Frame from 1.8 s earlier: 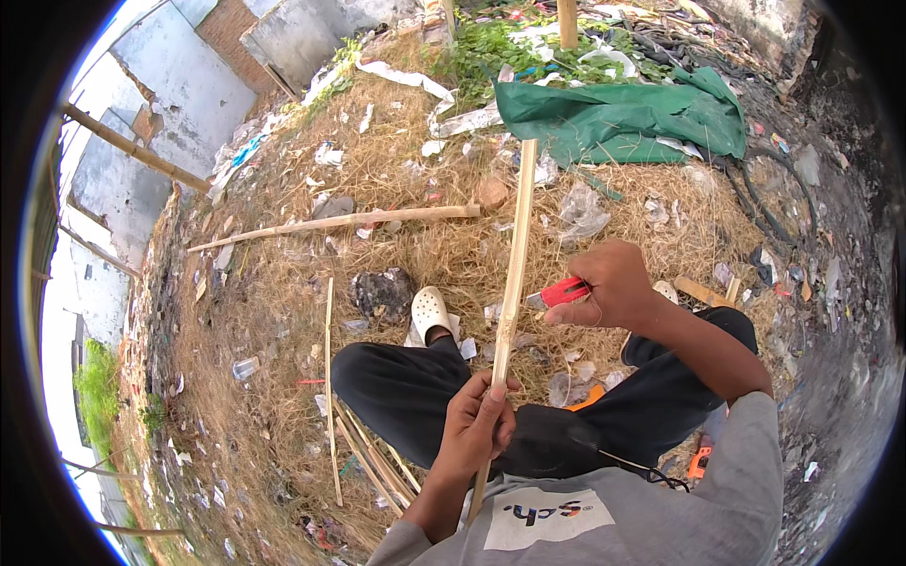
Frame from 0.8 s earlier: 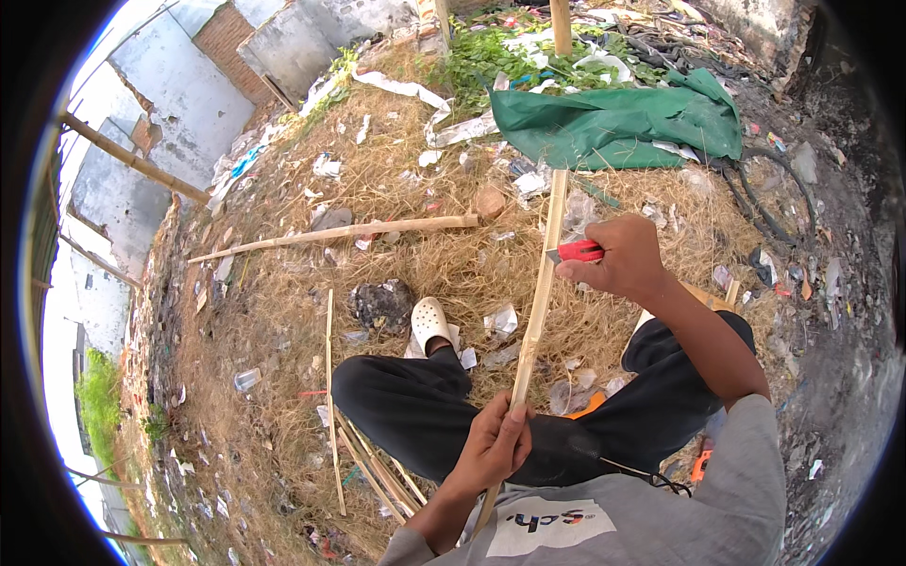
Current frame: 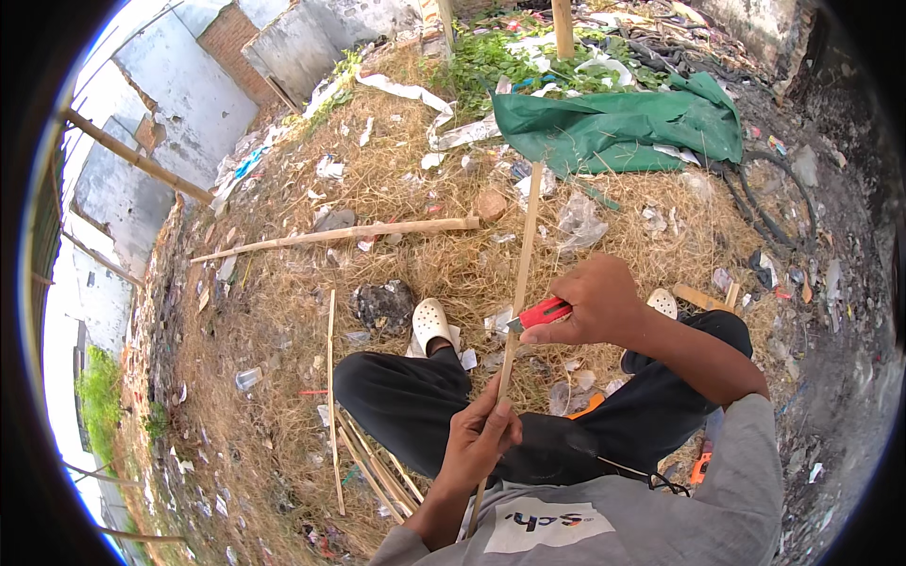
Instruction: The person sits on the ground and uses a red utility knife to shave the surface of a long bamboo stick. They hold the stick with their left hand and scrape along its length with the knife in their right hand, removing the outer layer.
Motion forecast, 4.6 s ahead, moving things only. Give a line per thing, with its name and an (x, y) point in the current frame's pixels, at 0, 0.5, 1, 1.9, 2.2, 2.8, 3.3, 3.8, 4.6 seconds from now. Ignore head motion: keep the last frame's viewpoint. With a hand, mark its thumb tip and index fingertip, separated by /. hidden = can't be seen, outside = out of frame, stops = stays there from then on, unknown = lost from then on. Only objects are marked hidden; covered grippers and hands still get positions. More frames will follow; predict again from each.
long bamboo strip: (511, 348) (508, 345) (527, 357) (511, 347) (520, 345) (559, 377) (510, 352) (512, 354) (579, 388)
red utility knife: (545, 313) (549, 296) (582, 226) (546, 310) (560, 276) (644, 161) (551, 285) (544, 322) (637, 161)
left hand: (506, 402)/(506, 367) (507, 399)/(499, 364) (520, 416)/(512, 380) (508, 400)/(503, 366) (511, 403)/(509, 369) (523, 436)/(529, 407) (501, 408)/(504, 377) (508, 413)/(504, 382) (536, 452)/(543, 423)
right hand: (530, 338)/(579, 303) (531, 331)/(583, 297) (555, 257)/(604, 240) (528, 338)/(581, 306) (535, 308)/(587, 284) (609, 163)/(646, 190) (529, 325)/(585, 298) (532, 332)/(586, 304) (606, 164)/(638, 179)

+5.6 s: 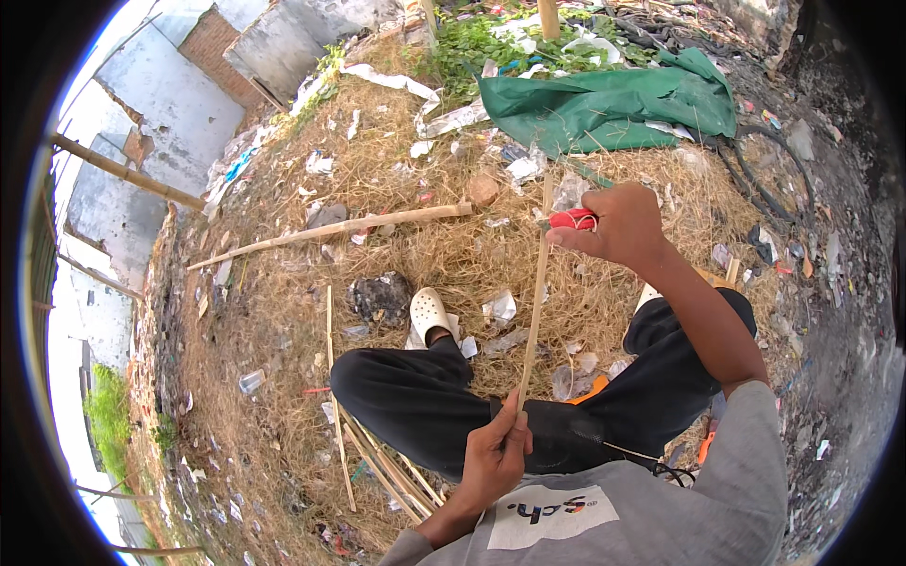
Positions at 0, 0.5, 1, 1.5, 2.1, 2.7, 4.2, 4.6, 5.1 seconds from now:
long bamboo strip: (531, 348) (523, 355) (482, 344) (497, 337) (558, 360) (495, 330) (500, 332) (518, 334) (561, 368)
red utility knife: (575, 221) (576, 191) (554, 269) (533, 294) (630, 148) (538, 288) (539, 281) (558, 241) (649, 141)
left hand: (521, 418)/(518, 385) (516, 419)/(515, 388) (478, 389)/(490, 367) (489, 387)/(506, 368) (523, 425)/(541, 406) (494, 384)/(506, 364) (498, 392)/(505, 362) (514, 401)/(518, 372) (530, 433)/(536, 405)
right hand: (550, 246)/(603, 227) (554, 206)/(602, 195) (536, 287)/(585, 271) (519, 319)/(570, 288) (593, 145)/(627, 176) (522, 320)/(572, 283) (521, 316)/(574, 280) (535, 275)/(586, 246) (611, 136)/(645, 170)

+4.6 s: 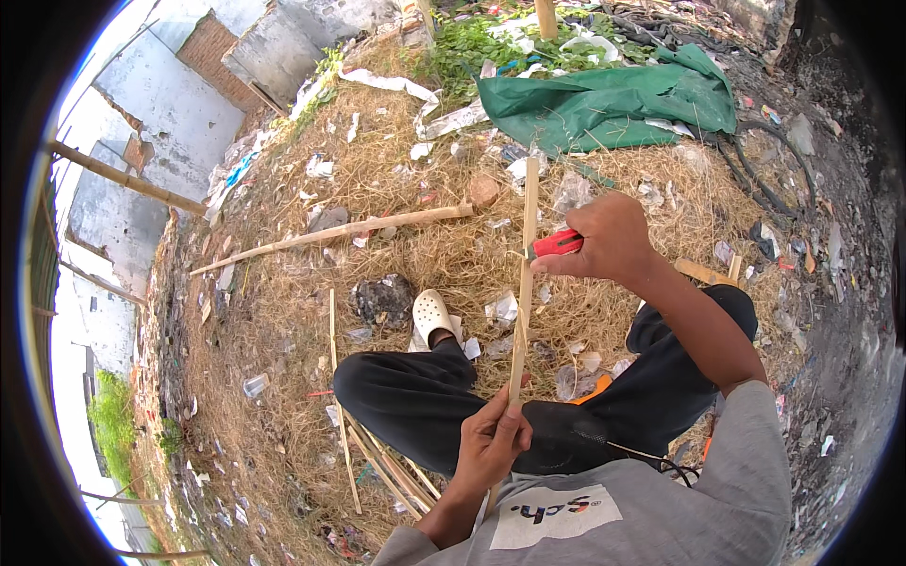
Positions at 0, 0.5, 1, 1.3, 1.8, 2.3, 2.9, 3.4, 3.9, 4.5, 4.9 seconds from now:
long bamboo strip: (521, 337) (564, 370) (499, 340) (509, 340) (522, 342) (549, 298) (577, 304) (538, 306) (554, 289) (511, 285) (518, 279)
red utility knife: (559, 243) (650, 142) (537, 315) (541, 306) (582, 228) (605, 178) (647, 141) (593, 177) (605, 179) (545, 291) (557, 262)
left hand: (517, 404)/(521, 375) (533, 436)/(539, 407) (499, 399)/(500, 375) (508, 399)/(509, 373) (516, 397)/(513, 372) (513, 405)/(529, 391) (517, 416)/(544, 406) (525, 409)/(521, 386) (526, 417)/(542, 419) (503, 382)/(524, 391) (507, 395)/(522, 406)
right hand: (537, 278)/(588, 248) (611, 136)/(646, 170) (524, 340)/(569, 300) (527, 328)/(573, 289) (558, 229)/(585, 252) (569, 177)/(577, 197) (622, 120)/(613, 136) (560, 187)/(570, 205) (568, 188)/(577, 198) (528, 313)/(575, 290) (535, 286)/(583, 256)

